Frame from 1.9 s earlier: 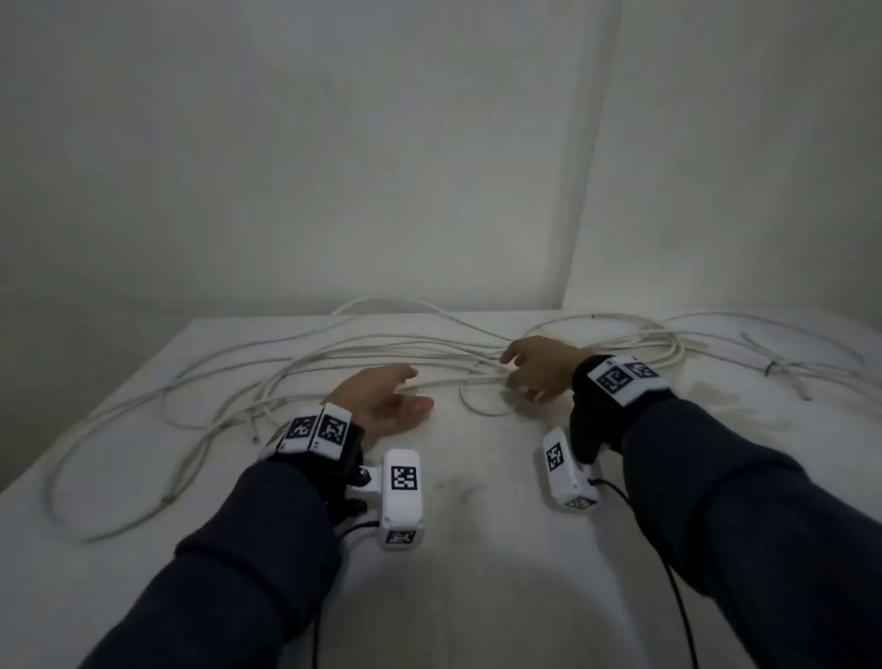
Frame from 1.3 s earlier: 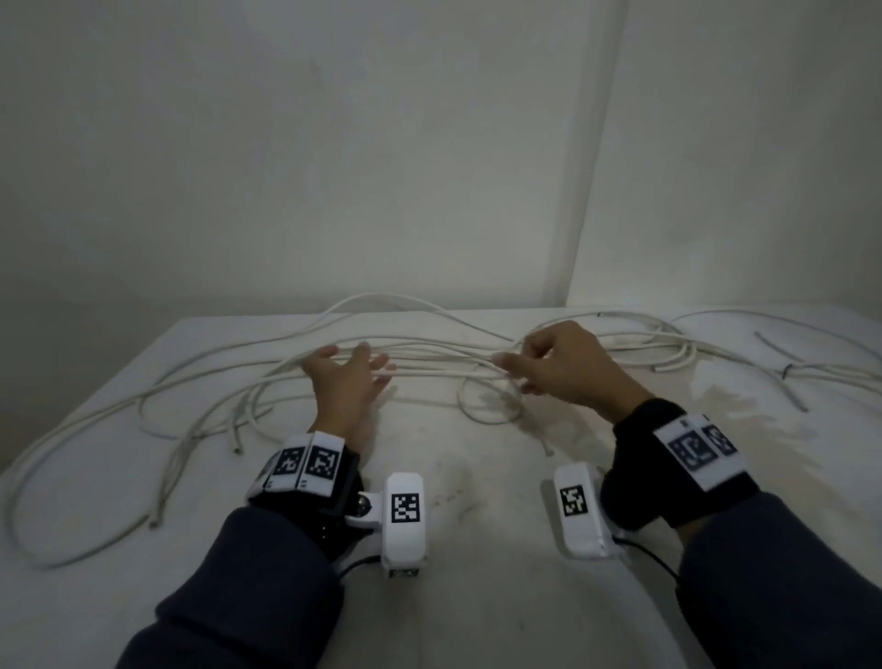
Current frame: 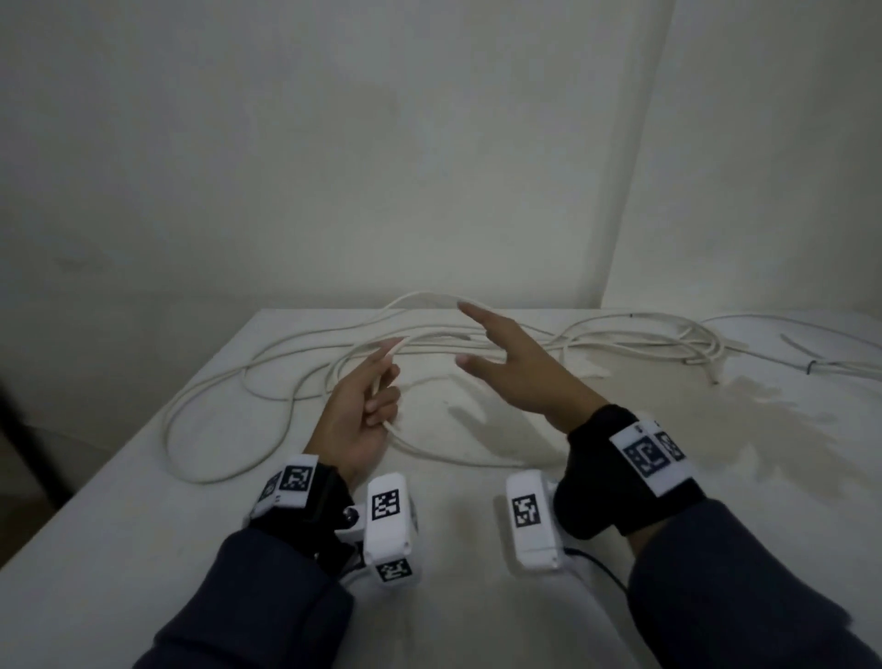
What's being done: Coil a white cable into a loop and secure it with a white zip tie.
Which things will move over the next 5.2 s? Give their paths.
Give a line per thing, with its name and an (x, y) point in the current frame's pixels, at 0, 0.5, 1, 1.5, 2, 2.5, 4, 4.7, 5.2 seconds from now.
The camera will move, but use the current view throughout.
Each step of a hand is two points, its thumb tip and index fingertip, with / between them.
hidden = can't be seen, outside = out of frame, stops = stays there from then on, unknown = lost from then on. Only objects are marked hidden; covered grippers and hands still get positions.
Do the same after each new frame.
white cable: (448, 400) (448, 397) (434, 385) (417, 401) (426, 396) (447, 416) (484, 401) (488, 387) (481, 386)
left hand: (392, 361)/(403, 341) (418, 377)/(434, 369) (401, 356)/(430, 354) (381, 367)/(400, 366) (385, 369)/(402, 372) (436, 375)/(437, 389) (461, 363)/(469, 392) (470, 413)/(465, 376) (450, 372)/(453, 361)
right hand: (456, 355)/(456, 306) (479, 347)/(472, 346) (442, 379)/(439, 391) (421, 390)/(421, 420) (452, 391)/(474, 394) (452, 355)/(439, 381) (465, 373)/(465, 385) (507, 345)/(522, 354) (486, 348)/(498, 357)

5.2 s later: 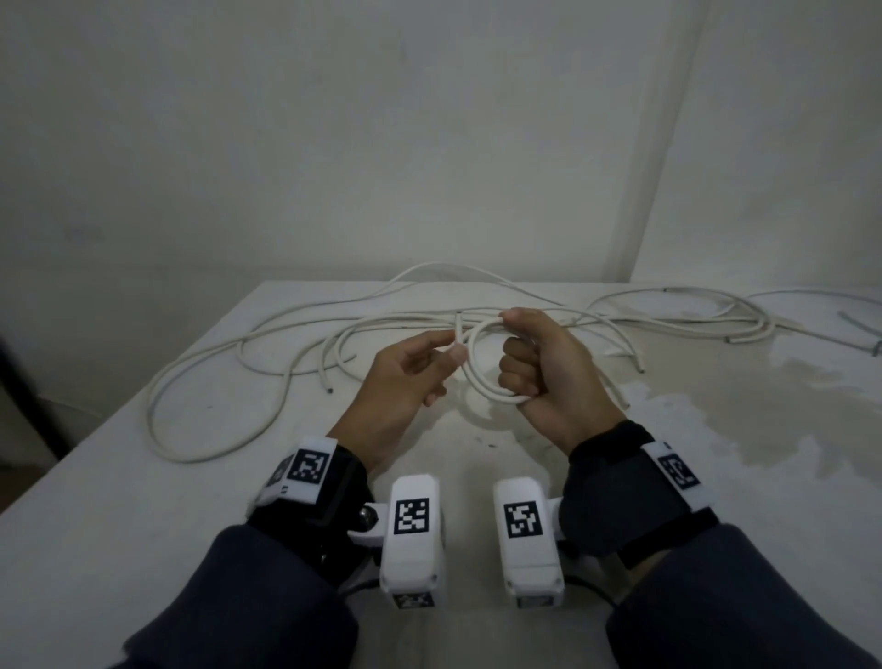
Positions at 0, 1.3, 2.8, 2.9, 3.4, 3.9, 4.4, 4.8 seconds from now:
white cable: (496, 361) (434, 365) (460, 405) (460, 405) (467, 393) (455, 392) (458, 403) (470, 388)
left hand: (461, 344)/(465, 332) (405, 325)/(400, 348) (456, 339)/(469, 368) (456, 338)/(472, 356) (450, 351)/(463, 361) (443, 349)/(452, 363) (454, 349)/(438, 347) (465, 328)/(468, 309)
right hand: (503, 318)/(517, 327) (472, 347)/(472, 376) (461, 346)/(431, 348) (462, 345)/(441, 353) (481, 339)/(470, 345) (466, 338)/(448, 349) (459, 361)/(438, 377) (464, 333)/(467, 368)

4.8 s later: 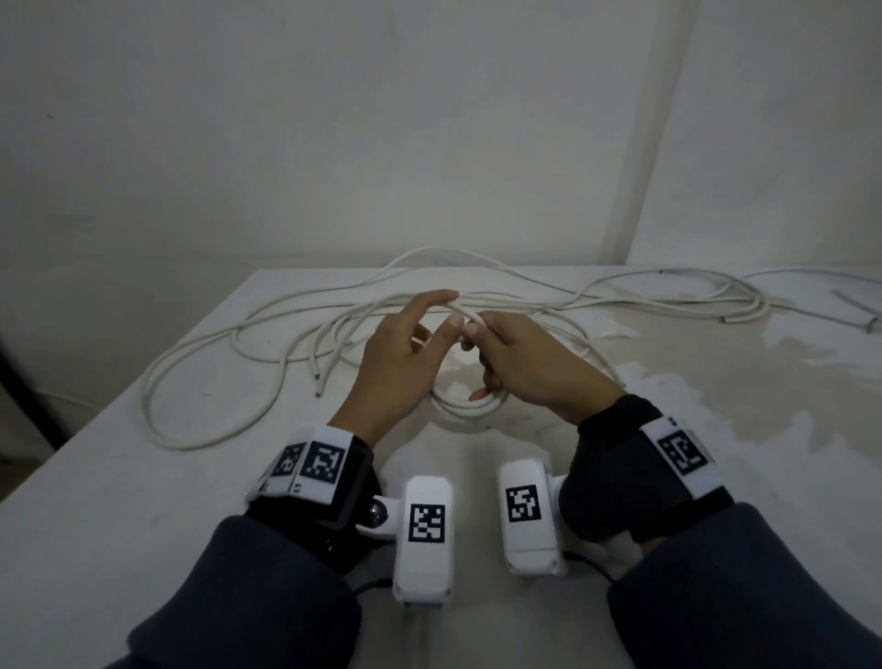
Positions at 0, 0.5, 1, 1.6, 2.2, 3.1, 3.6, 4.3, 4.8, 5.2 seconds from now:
white cable: (466, 370) (517, 278) (483, 306) (473, 352) (501, 351) (472, 354) (480, 354) (505, 361) (490, 339) (453, 347)
left hand: (460, 310)/(463, 291) (450, 278)/(467, 277) (442, 307)/(469, 299) (439, 298)/(447, 306) (442, 309)/(457, 330) (434, 327)/(435, 321) (446, 331)/(453, 331) (427, 307)/(441, 309) (456, 330)/(478, 317) (416, 305)/(424, 317)
right hand: (460, 316)/(463, 350) (552, 237)/(524, 256) (509, 279)/(488, 298) (480, 318)/(475, 344) (514, 287)/(508, 304) (490, 300)/(479, 323) (465, 314)/(464, 320) (499, 315)/(491, 328) (497, 288)/(495, 297) (459, 301)/(456, 310)

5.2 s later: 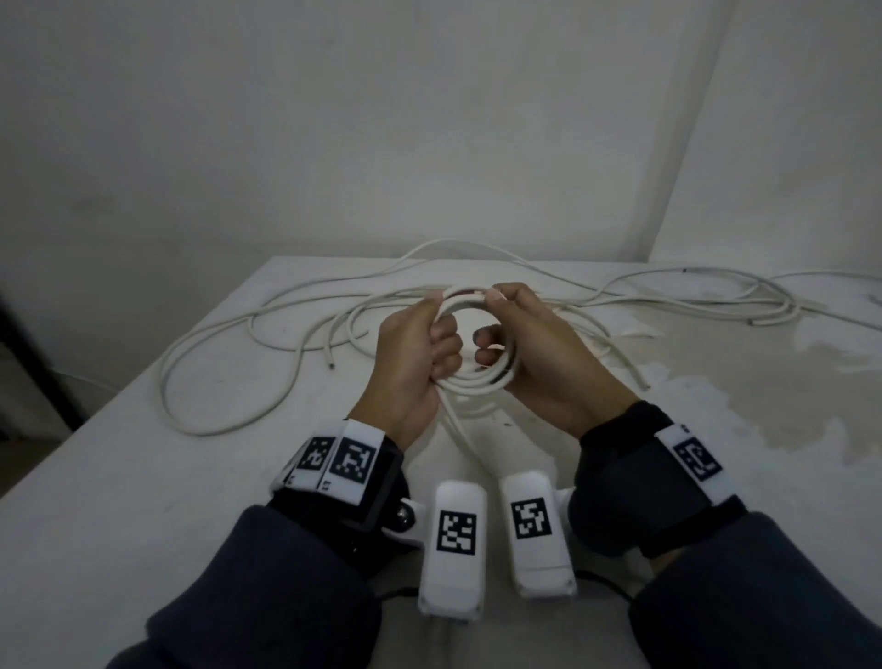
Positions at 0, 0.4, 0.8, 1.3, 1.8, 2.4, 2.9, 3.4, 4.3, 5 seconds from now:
white cable: (474, 341) (472, 357) (470, 359) (479, 351) (378, 329) (419, 325) (464, 351) (462, 354) (479, 362) (479, 369)
left hand: (437, 296)/(446, 309) (462, 293)/(449, 321) (456, 292)/(440, 326) (449, 289)/(443, 317) (318, 303)/(343, 314) (368, 305)/(375, 324) (426, 307)/(413, 328) (430, 302)/(422, 327) (472, 310)/(461, 323) (470, 307)/(471, 329)
right hand: (482, 294)/(479, 303) (489, 310)/(485, 319) (491, 313)/(500, 333) (491, 302)/(470, 314) (431, 387)/(436, 393) (511, 318)/(533, 299) (497, 314)/(496, 303) (469, 329)/(481, 318) (484, 308)/(497, 318) (485, 323)/(471, 320)

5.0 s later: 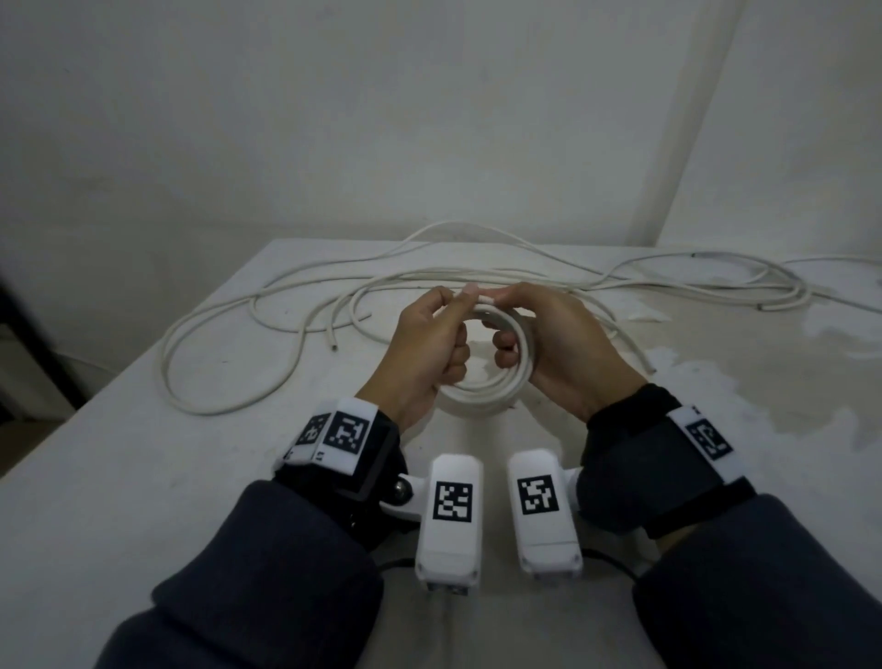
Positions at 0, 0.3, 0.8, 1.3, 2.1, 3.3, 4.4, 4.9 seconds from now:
white cable: (484, 350) (482, 355) (480, 359) (487, 348) (491, 361) (727, 402) (745, 415) (723, 414)
left hand: (476, 287)/(476, 310) (456, 305)/(457, 321) (457, 305)/(456, 319) (463, 310)/(476, 317) (466, 322)/(478, 328) (715, 343)/(706, 364) (735, 354)/(725, 373) (716, 352)/(703, 374)
right hand: (490, 304)/(476, 301) (484, 307)/(498, 312) (472, 300)/(481, 308) (486, 305)/(480, 299) (487, 322)/(483, 321) (849, 373)/(837, 372) outside outside

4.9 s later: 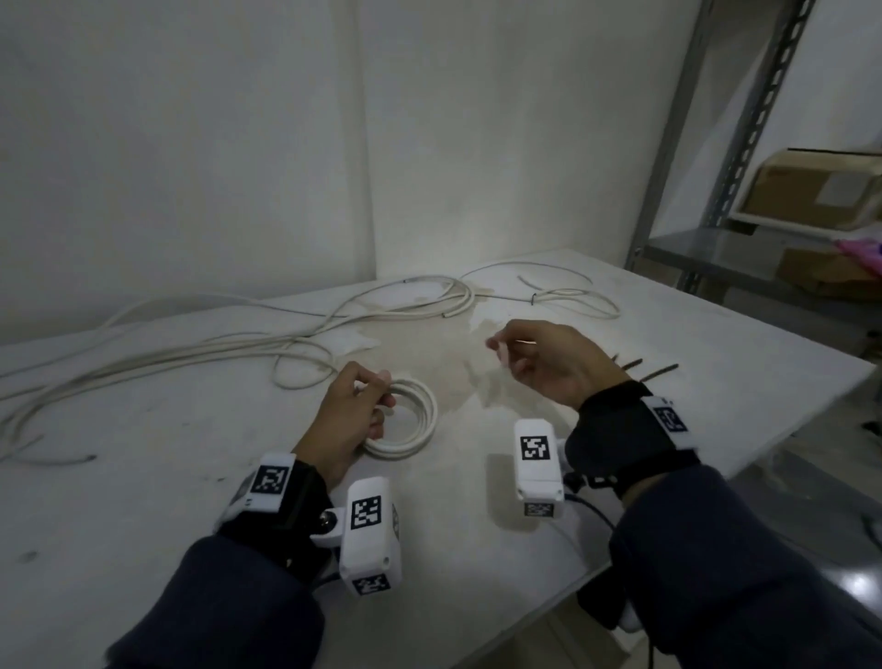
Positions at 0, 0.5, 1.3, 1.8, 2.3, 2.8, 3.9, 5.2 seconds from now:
white cable: (398, 417) (184, 461) (210, 464) (221, 464) (218, 462) (224, 465) (209, 453) (207, 451)
white zip tie: (503, 353) (203, 382) (218, 374) (230, 384) (236, 386) (232, 388) (196, 399) (182, 401)
left hand: (384, 370)/(376, 391) (160, 409)/(151, 433) (187, 404)/(187, 419) (200, 410)/(199, 419) (200, 408)/(206, 425) (205, 418)/(222, 428) (185, 404)/(204, 401) (185, 395)/(211, 402)
right hand: (494, 341)/(495, 340) (195, 397)/(188, 388) (201, 433)/(191, 413) (213, 437)/(204, 420) (215, 431)/(214, 417) (212, 443)/(212, 423) (197, 389)/(172, 352) (176, 397)/(161, 391)

